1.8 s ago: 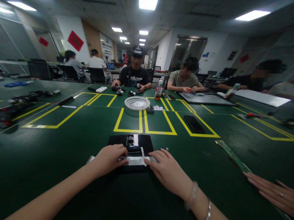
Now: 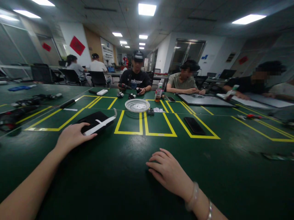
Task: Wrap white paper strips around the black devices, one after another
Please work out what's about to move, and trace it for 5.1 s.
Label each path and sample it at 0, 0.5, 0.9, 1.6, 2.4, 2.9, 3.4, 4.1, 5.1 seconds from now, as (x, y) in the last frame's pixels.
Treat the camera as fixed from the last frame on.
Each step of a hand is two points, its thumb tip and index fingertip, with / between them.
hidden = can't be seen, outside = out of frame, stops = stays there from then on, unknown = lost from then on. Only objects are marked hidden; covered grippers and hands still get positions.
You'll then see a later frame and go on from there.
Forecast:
flat black device: (87, 125) (35, 139) (36, 140) (37, 142) (37, 142) (50, 136) (131, 151) (132, 154) (132, 154)
white ribbon strip with tape: (96, 128) (54, 134) (75, 132) (104, 128) (121, 168) (119, 169) (119, 178) (124, 167) (123, 163)
left hand: (96, 134)/(89, 126) (64, 136)/(39, 147) unknown
right hand: (152, 170)/(146, 166) (152, 171)/(146, 168) (151, 171)/(146, 169) (152, 171)/(143, 163) (150, 180)/(142, 169) (149, 180)/(141, 170) (147, 191)/(140, 180) (151, 169)/(145, 166) (150, 172)/(145, 167)

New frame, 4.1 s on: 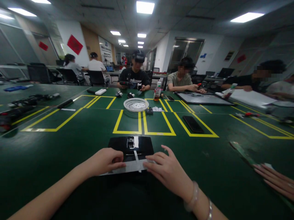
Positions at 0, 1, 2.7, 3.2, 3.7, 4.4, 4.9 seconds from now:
flat black device: (130, 154) (130, 154) (32, 141) stops
white ribbon strip with tape: (122, 167) (121, 163) (50, 135) (72, 131) (91, 128) (120, 166) (118, 169)
left hand: (125, 164)/(119, 165) (122, 160)/(122, 157) (59, 139)/(50, 150) unknown
right hand: (150, 168)/(143, 165) (149, 172)/(144, 167) (151, 170)/(144, 165) (150, 171)/(144, 166) (151, 170)/(143, 165) (149, 175)/(141, 169) (149, 180)/(139, 173)

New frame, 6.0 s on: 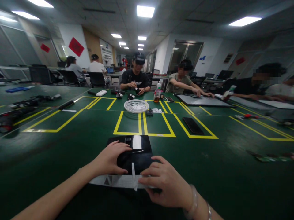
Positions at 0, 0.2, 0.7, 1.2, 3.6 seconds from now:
flat black device: (129, 155) (129, 156) (129, 156) (129, 156) (36, 142)
white ribbon strip with tape: (117, 181) (118, 184) (122, 162) (121, 164) (56, 133)
left hand: (125, 172)/(132, 150) (126, 176)/(133, 155) (124, 161)/(126, 159) (125, 166)/(128, 154) (66, 133)/(60, 138)
right hand: (148, 188)/(138, 183) (148, 188)/(138, 184) (153, 166)/(143, 162) (147, 174)/(143, 165) (150, 171)/(144, 164)

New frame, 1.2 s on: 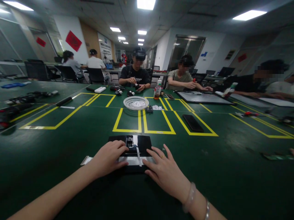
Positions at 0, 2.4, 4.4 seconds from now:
flat black device: (129, 153) (33, 139) hidden
white ribbon strip with tape: (120, 161) (54, 130) (114, 169)
left hand: (125, 164)/(128, 151) (64, 130)/(58, 135) unknown
right hand: (147, 171)/(143, 162) (150, 168)/(144, 162) (150, 176)/(140, 171)

